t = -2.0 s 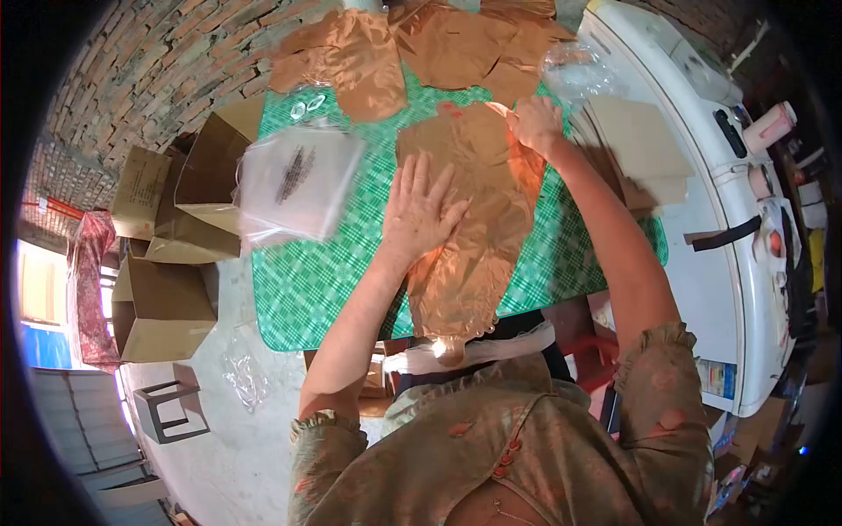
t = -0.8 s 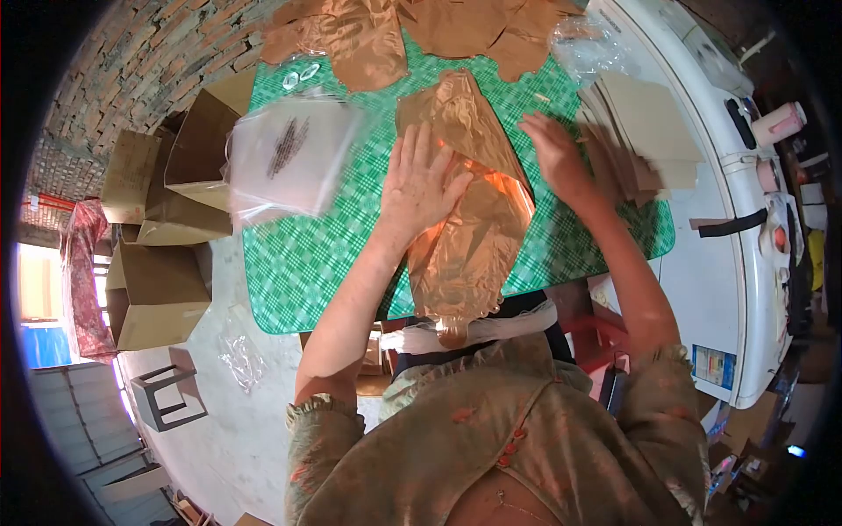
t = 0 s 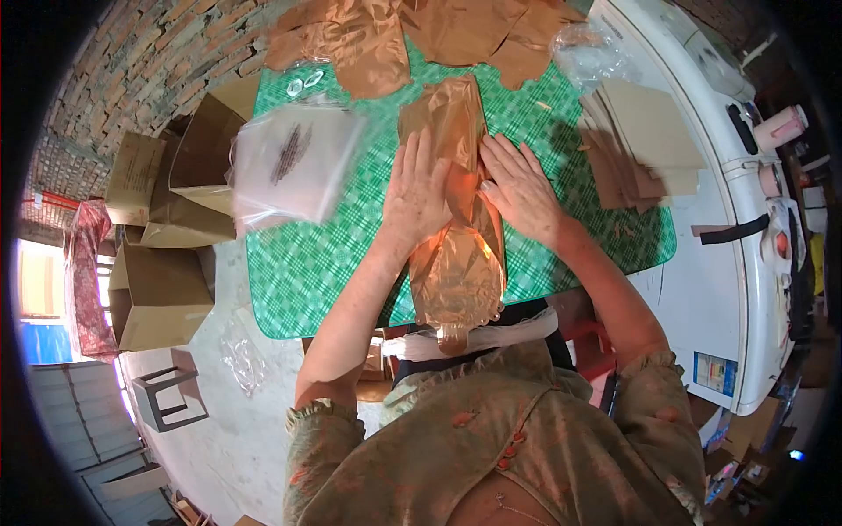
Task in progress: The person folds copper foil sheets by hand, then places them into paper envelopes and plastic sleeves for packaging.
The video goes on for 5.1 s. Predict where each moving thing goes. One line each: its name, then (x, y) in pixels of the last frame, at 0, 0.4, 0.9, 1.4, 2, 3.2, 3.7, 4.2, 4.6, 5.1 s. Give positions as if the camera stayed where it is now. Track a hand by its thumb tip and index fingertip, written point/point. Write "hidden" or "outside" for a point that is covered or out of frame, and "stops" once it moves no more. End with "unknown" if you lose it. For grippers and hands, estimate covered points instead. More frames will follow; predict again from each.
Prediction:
left hand: (449, 188)/(443, 157) (450, 184)/(439, 164) (451, 180)/(444, 152) (427, 157)/(414, 125) (483, 194)/(461, 148) (476, 193)/(459, 151) (472, 190)/(459, 153) (471, 196)/(463, 171) (471, 191)/(458, 152) (470, 191)/(459, 152)
right hand: (486, 185)/(487, 144) (481, 186)/(475, 148) (476, 194)/(467, 152) (474, 195)/(463, 155) (480, 188)/(467, 151) (482, 163)/(473, 132) (496, 330)/(484, 284) (437, 171)/(417, 155) (425, 120)/(408, 98) (486, 170)/(478, 144)

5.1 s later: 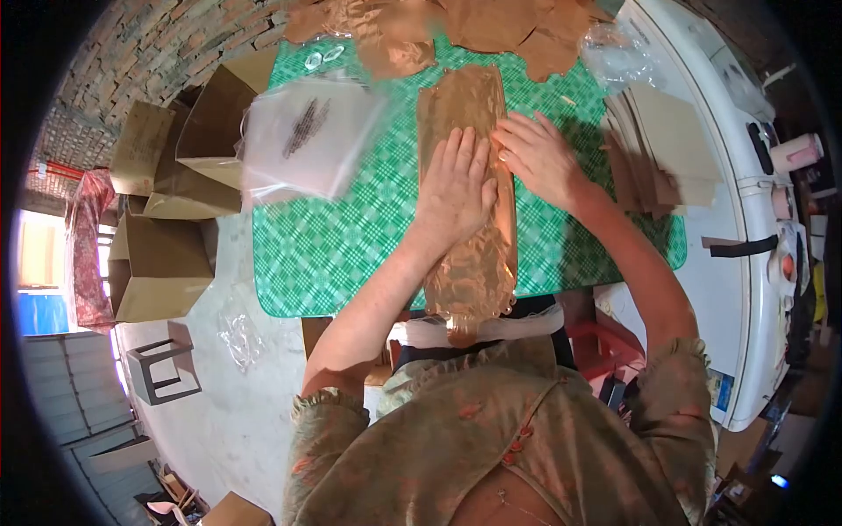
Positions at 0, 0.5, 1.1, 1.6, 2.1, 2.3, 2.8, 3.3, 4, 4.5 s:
copper foil sheet: (467, 200) (467, 204) (468, 203) (469, 199) (474, 223) (473, 223) (472, 222) (487, 168) (465, 142) (459, 147)
left hand: (490, 180)/(482, 139) (492, 179)/(482, 139) (485, 160)/(474, 128) (482, 155)/(476, 126) (478, 208)/(481, 170) (464, 196)/(478, 159) (469, 192)/(485, 156) (467, 180)/(477, 143) (428, 184)/(418, 188) (427, 190)/(416, 196)
right hand: (507, 160)/(501, 133) (520, 302)/(510, 260) (517, 250)/(499, 228) (502, 210)/(483, 194) (507, 242)/(489, 226) (504, 244)/(489, 227) (503, 247)/(487, 227) (511, 170)/(498, 163) (486, 163)/(487, 171) (481, 165)/(489, 171)

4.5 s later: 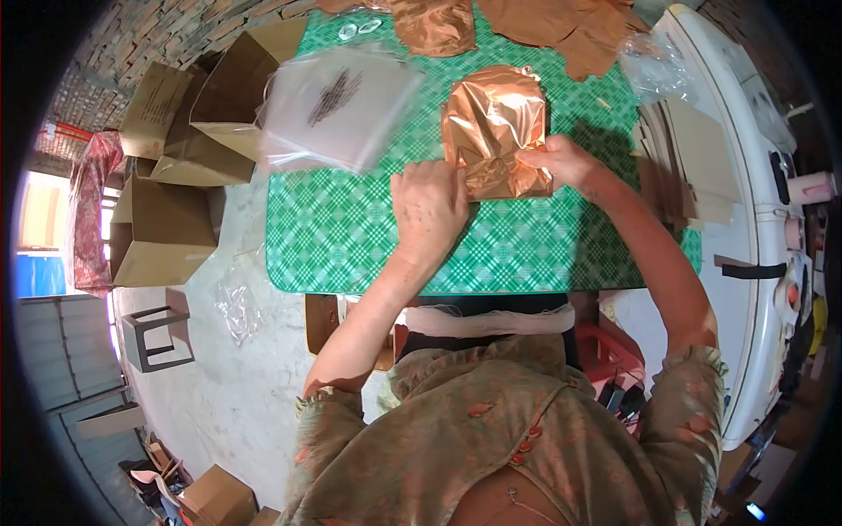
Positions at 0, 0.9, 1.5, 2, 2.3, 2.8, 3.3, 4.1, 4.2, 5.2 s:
left hand: (461, 174)/(449, 179) (483, 184)/(466, 148) (517, 202)/(511, 147) (517, 204)/(511, 153) (516, 201)/(515, 154) (521, 181)/(521, 140) (514, 183)/(517, 142) (515, 185)/(518, 146) (514, 188)/(515, 151) (516, 184)/(522, 143)
right hand: (516, 155)/(521, 162) (510, 156)/(516, 166) (537, 154)/(532, 155) (536, 172)/(554, 160) (540, 161)/(555, 155) (542, 165)/(552, 160) (505, 183)/(520, 135) (492, 114)/(485, 76) (473, 133)/(453, 107) (508, 109)/(514, 102)

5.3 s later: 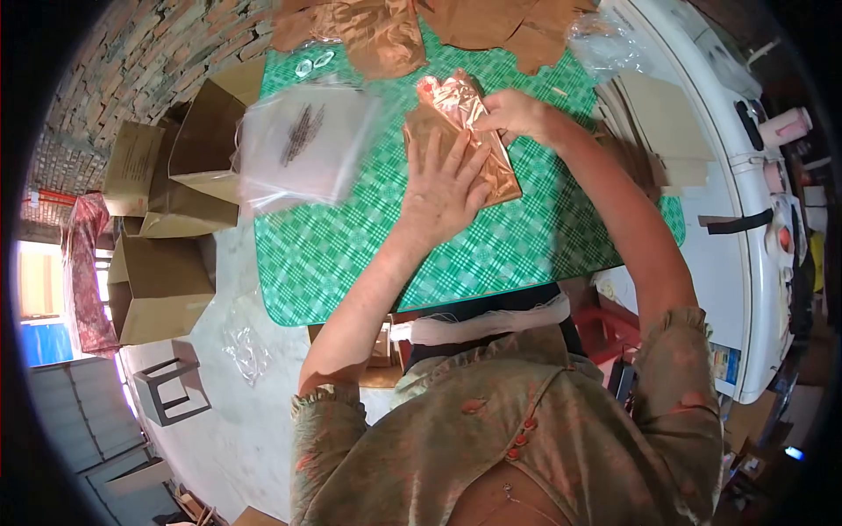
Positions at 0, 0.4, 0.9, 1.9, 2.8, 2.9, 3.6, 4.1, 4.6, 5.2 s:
copper foil sheet: (460, 145) (461, 129) (490, 264) (501, 258) (512, 259) (508, 259) (504, 256) (501, 259) (497, 260) (493, 256)
left hand: (484, 187)/(483, 145) (451, 154)/(408, 96) (451, 279)/(471, 243) (502, 235)/(517, 194) (505, 235)/(521, 195) (500, 237)/(518, 196) (498, 237)/(518, 202) (499, 235)/(519, 200) (501, 236)/(518, 202) (500, 226)/(516, 186)
right hand: (471, 126)/(472, 125) (483, 107)/(483, 105) (533, 267)/(526, 260) (538, 277)/(520, 255) outside (576, 468)/(554, 494) (525, 231)/(531, 186) (532, 233)/(530, 194) (543, 289)/(531, 275) (537, 285)/(524, 269)

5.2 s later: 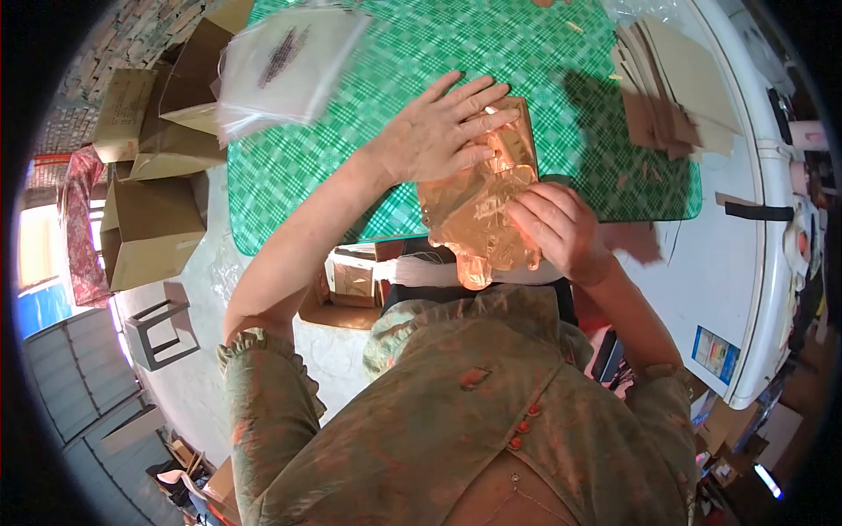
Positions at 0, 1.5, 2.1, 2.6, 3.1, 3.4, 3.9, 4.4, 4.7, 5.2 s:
copper foil sheet: (480, 187) (469, 152) (467, 150) (466, 146) stops
left hand: (491, 153)/(514, 110) (448, 203)/(435, 200) (441, 179)/(426, 189) (454, 182)/(429, 156) (492, 242)/(491, 158) unknown
right hand: (529, 226)/(515, 205) (521, 187)/(530, 188) (517, 173)/(527, 174) (522, 171)/(525, 172) (517, 165)/(527, 158) (542, 191)/(552, 165) (529, 178)/(535, 156) (530, 162)/(532, 146) (525, 165)/(528, 146) (501, 207)/(522, 139)

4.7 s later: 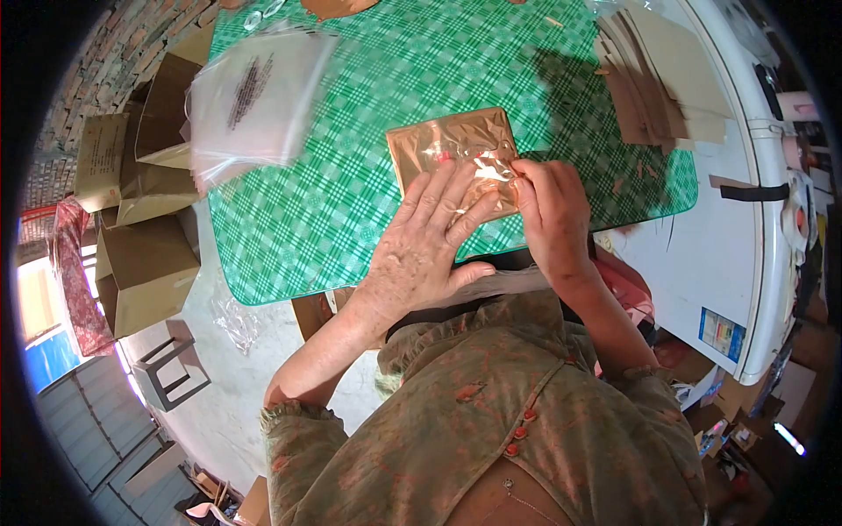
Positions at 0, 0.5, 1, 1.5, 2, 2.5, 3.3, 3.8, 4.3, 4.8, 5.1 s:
left hand: (495, 272)/(493, 192) (496, 269)/(491, 191) (498, 269)/(494, 189) (498, 218)/(518, 158) (491, 210)/(514, 158) (495, 212)/(510, 154) stops
right hand: (518, 184)/(520, 164) (498, 231)/(513, 158) (493, 237)/(499, 167) (493, 234)/(502, 167) (535, 260)/(540, 221) (533, 224)/(539, 189) (520, 176)/(525, 168) (518, 169)/(534, 158) (516, 171)/(527, 156) (522, 170)/(534, 155) (526, 164)/(537, 155)

